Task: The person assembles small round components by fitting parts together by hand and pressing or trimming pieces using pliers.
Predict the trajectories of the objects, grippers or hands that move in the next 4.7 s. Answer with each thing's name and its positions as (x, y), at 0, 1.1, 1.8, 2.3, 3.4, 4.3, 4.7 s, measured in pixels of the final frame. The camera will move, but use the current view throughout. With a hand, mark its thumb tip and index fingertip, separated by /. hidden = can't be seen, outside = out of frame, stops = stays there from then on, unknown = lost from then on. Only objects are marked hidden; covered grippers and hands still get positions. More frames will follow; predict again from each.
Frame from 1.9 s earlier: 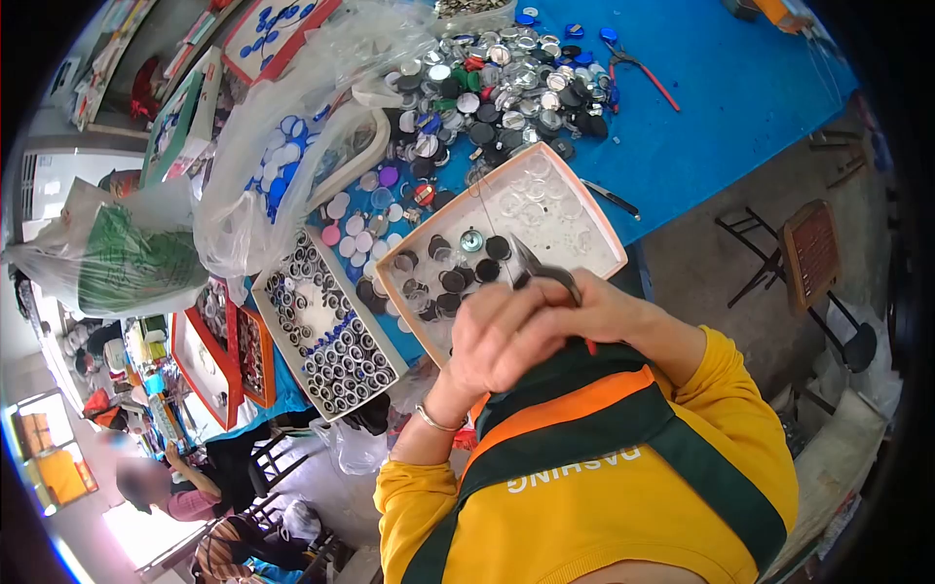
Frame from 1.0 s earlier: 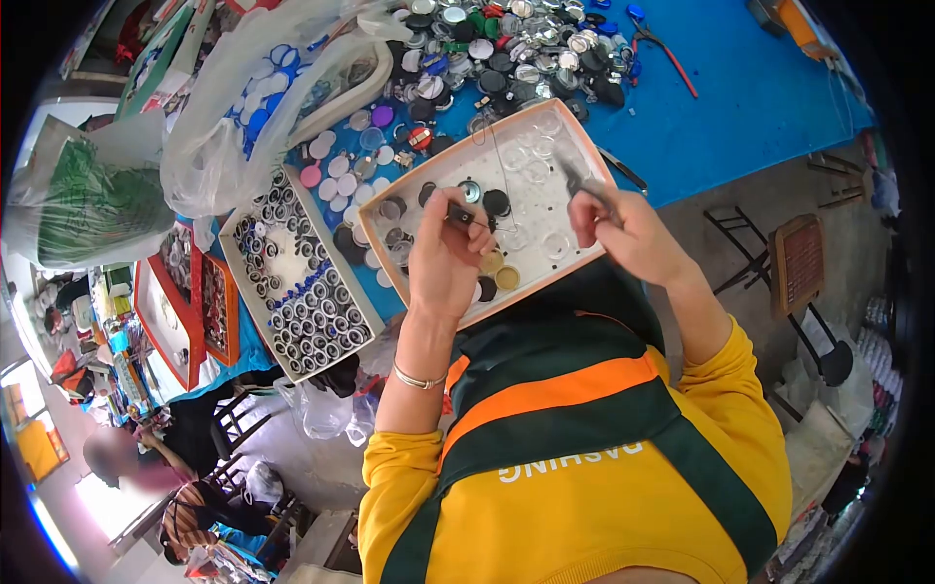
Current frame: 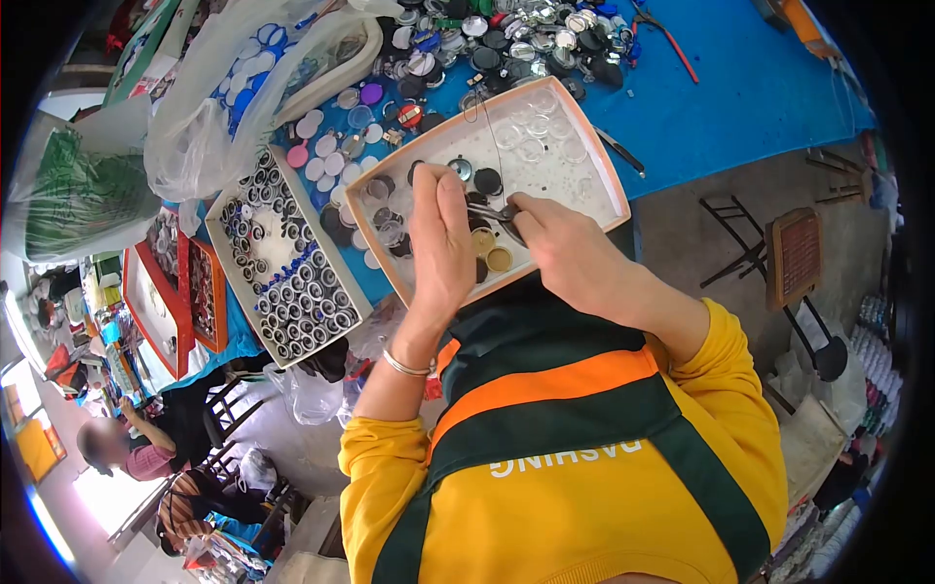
red-handled long-nose pliers: (511, 222) (544, 241) (538, 213) (541, 274) (520, 216) (540, 220) (521, 224)
round black casing half: hidden (473, 211) (488, 196) (455, 176) (475, 205) (470, 198) (468, 213)
thin wire cord: (489, 134) (497, 127) (496, 131) (509, 146) (493, 131) (487, 137) (487, 137)
left hand: (446, 175)/(461, 191) (438, 189)/(467, 197) (476, 166)/(489, 190) (439, 154)/(463, 170) (470, 175)/(475, 200) (474, 206)/(478, 171) (449, 193)/(465, 195)
right hand: (535, 245)/(525, 232) (567, 260)/(527, 273) (560, 235)/(549, 231) (574, 281)/(561, 285) (542, 234)/(543, 223) (572, 236)/(554, 229) (553, 247)/(545, 233)

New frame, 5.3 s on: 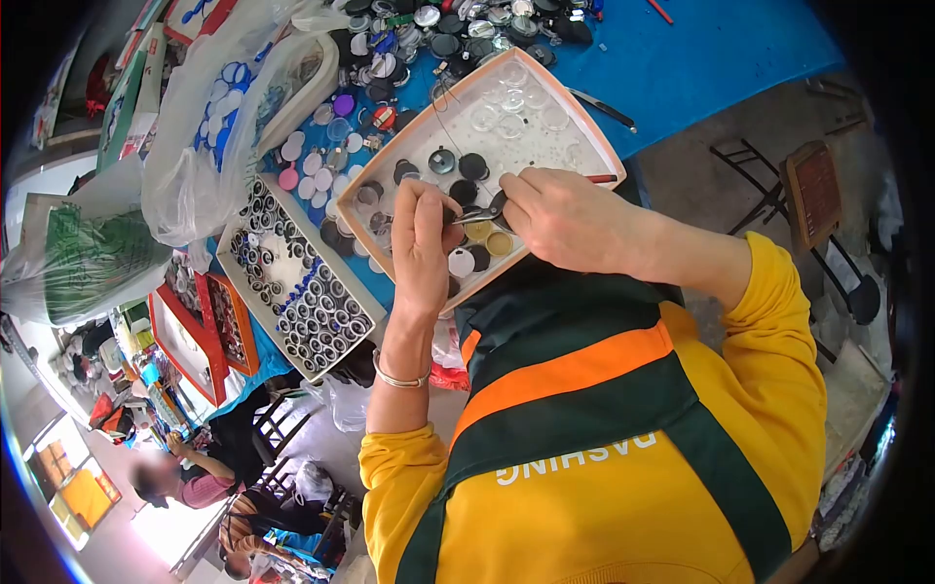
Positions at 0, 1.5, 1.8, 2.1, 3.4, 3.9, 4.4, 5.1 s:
red-handled long-nose pliers: (500, 210) (497, 212) (480, 204) (495, 219) (503, 212) (606, 117) (674, 58) (674, 58)
round black casing half: (447, 216) (420, 201) (434, 203) (433, 206) (457, 201) (438, 162) (544, 135) (557, 108)
thin wire cord: (444, 128) (441, 128) (445, 130) (444, 123) (445, 124) (443, 117) (447, 103) (446, 108)
left hand: (425, 192)/(439, 202) (384, 183)/(423, 186) (411, 182)/(424, 194) (404, 176)/(430, 191) (435, 199)/(454, 197) (433, 167)/(435, 144) (543, 153)/(511, 75) (560, 147)/(540, 94)
right hand: (533, 225)/(528, 214) (522, 222)/(503, 230) (502, 221)/(502, 215) (513, 234)/(511, 236) (522, 219)/(519, 217) (615, 143)/(599, 139) (562, 146)/(551, 98) (566, 106)/(567, 96)

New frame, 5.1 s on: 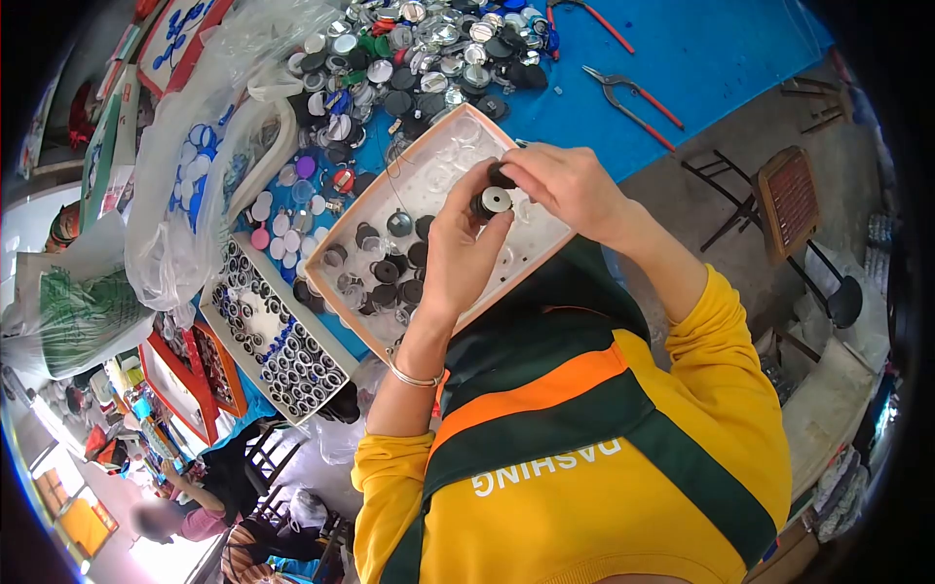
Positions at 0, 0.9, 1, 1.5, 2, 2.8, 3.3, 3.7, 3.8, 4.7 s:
round black casing half: (503, 175) (570, 123) stops
round black casing cover: (482, 207) (484, 210) (489, 216) (491, 221) (602, 136) stops
small white spool with spring: (497, 200) (469, 209) (466, 210) (451, 215) (430, 224) (322, 254) (357, 270) (537, 386) (403, 358) (281, 277)
thin wire cord: (394, 182) (395, 187) (393, 186) (391, 191) (392, 190) (435, 235) (452, 189) (450, 226) (450, 235) (445, 310)
left hand: (507, 214)/(487, 159) (467, 214)/(480, 189) (469, 216)/(485, 193) (434, 215)/(451, 194) (417, 231)/(425, 202) (316, 264)/(311, 243) (349, 278)/(337, 259) (521, 383)/(539, 374) (396, 355)/(401, 352) (295, 277)/(283, 268)
right hand: (511, 175)/(511, 163) (529, 193)/(532, 165) (496, 231)/(494, 195) (496, 251)/(491, 209) (604, 155)/(607, 128) (514, 237)/(506, 238) (595, 125)/(569, 124) (386, 163)/(378, 151) (454, 109)/(456, 108) (473, 314)/(471, 309)

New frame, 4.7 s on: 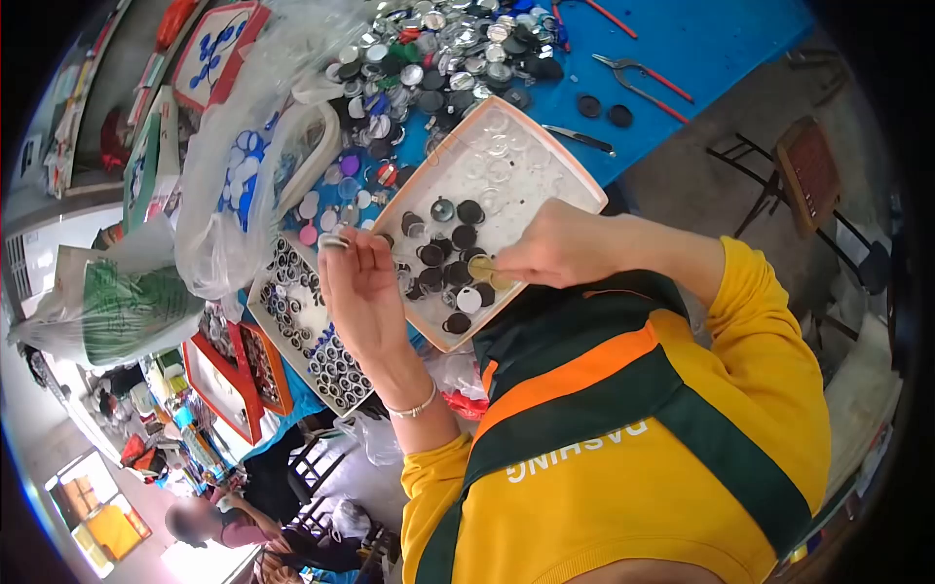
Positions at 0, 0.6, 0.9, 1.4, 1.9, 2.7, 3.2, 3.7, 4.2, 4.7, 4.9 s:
small white spool with spring: (335, 242) (387, 250) (547, 304) (511, 309) (434, 284) (476, 322) (302, 286) (277, 294) (394, 244) (522, 291) (398, 245)
thin wire cord: (489, 269) hidden hidden hidden hidden hidden (376, 148) (454, 171) (440, 255) (469, 269) (479, 274)
left hand: (348, 241)/(337, 235) (404, 253)/(391, 243) (526, 302)/(531, 293) (499, 312)/(487, 300) (428, 282)/(415, 278) (468, 323)/(442, 326) (297, 299)/(279, 282) (277, 310)/(264, 290) (377, 255)/(366, 231) (509, 295)/(515, 275) (405, 250)/(400, 238)
right hand: (516, 275)/(514, 272) (512, 278)/(518, 272) (482, 261)/(472, 258) (492, 270)/(485, 262) (494, 272)/(485, 264) (482, 248)/(483, 240) (372, 137)/(366, 129) (432, 152)/(435, 156) (461, 293)/(448, 298) (472, 238)/(463, 237) (520, 301)/(519, 298)

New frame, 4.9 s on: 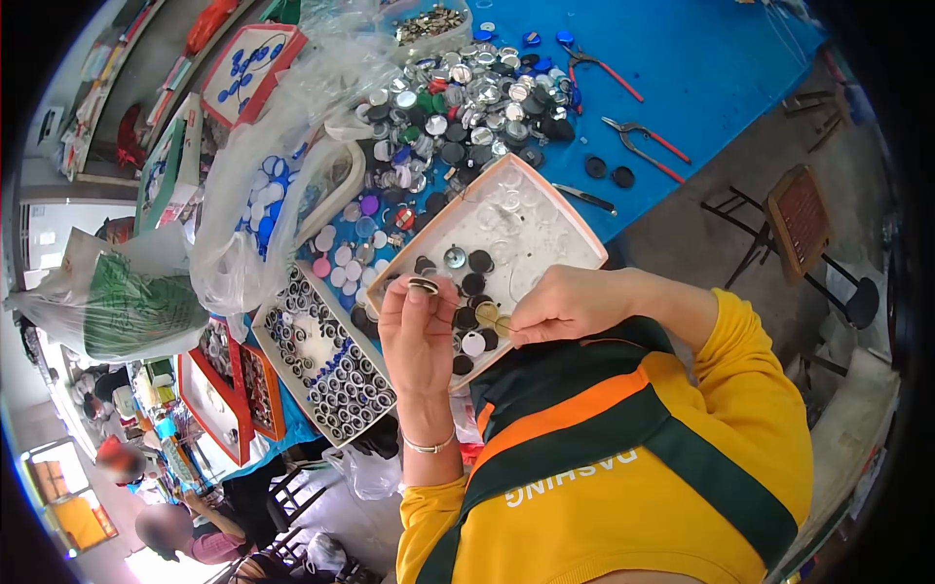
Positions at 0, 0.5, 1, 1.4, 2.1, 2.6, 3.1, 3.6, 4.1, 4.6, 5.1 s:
round black casing half: (595, 166) (595, 166) (595, 166) (595, 166) (595, 166) (600, 166) (598, 160) (581, 220) (534, 251) (536, 259) (531, 270)
small white spool with spring: (422, 286) (473, 317) (534, 338) (540, 322) (572, 250) (651, 181) (648, 183) (585, 219) (535, 250) (537, 258) (532, 271)
black and silver tweezers: (586, 197) (586, 197) (586, 197) (586, 197) (586, 197) (586, 197) (586, 197) (586, 197) (584, 214) (582, 237) (558, 280)
thin wire cord: (494, 318) (503, 304) (511, 290) hidden hidden hidden hidden hidden hidden hidden hidden
left hand: (428, 291)/(425, 280) (468, 310)/(462, 296) (527, 339)/(533, 333) (528, 326)/(507, 328) (565, 261)/(560, 251) (597, 165)/(604, 152) (605, 164)/(603, 148) (584, 227)/(579, 202) (527, 259)/(526, 233) (527, 265)/(525, 239) (521, 277)/(525, 248)
right hand: (529, 344)/(527, 342) (534, 302)/(531, 297) (527, 291)/(524, 288) (532, 289)/(526, 279) (583, 254)/(575, 243) (663, 182)/(653, 169) (657, 186)/(652, 171) (594, 219)/(592, 204) (576, 203)/(580, 193) (584, 251)/(583, 235) (575, 287)/(576, 277)

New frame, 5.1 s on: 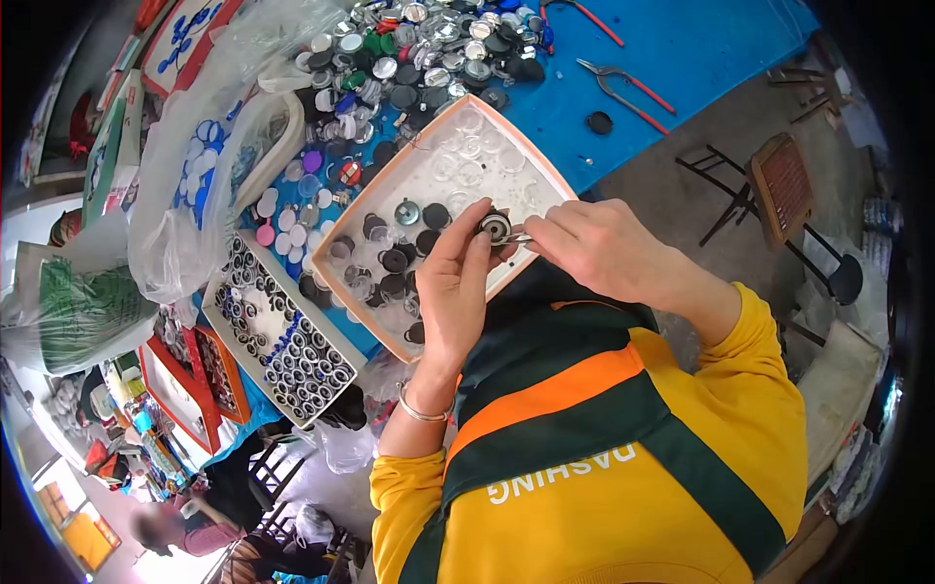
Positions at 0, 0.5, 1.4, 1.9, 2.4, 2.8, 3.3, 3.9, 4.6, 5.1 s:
round black casing half: (494, 226) (494, 228) (481, 215) (478, 213) (469, 212) (472, 212) (487, 215) (491, 229) (488, 217) (481, 216)
small white spool with spring: (495, 228) (495, 230) (485, 215) (481, 212) (470, 213) (474, 213) (487, 214) (491, 230) (489, 218) (483, 215)
black and silver tweezers: (526, 238) (520, 242) (512, 227) (515, 225) (504, 229) (497, 226) (508, 234) (521, 243) (515, 233) (509, 229)
left hand: (482, 235)/(486, 200) (489, 241)/(486, 205) (488, 229)/(476, 199) (475, 223)/(473, 198) (470, 221)/(463, 195) (470, 222)/(465, 198) (490, 223)/(481, 196) (487, 241)/(488, 207) (488, 232)/(480, 199) (482, 230)/(471, 199)
right hand: (547, 247)/(549, 235) (547, 256)/(544, 245) (515, 238)/(531, 244) (511, 228)/(527, 236) (502, 240)/(507, 259) (502, 248)/(508, 246) (534, 234)/(532, 221) (531, 254)/(542, 243) (523, 247)/(542, 248) (506, 237)/(524, 258)

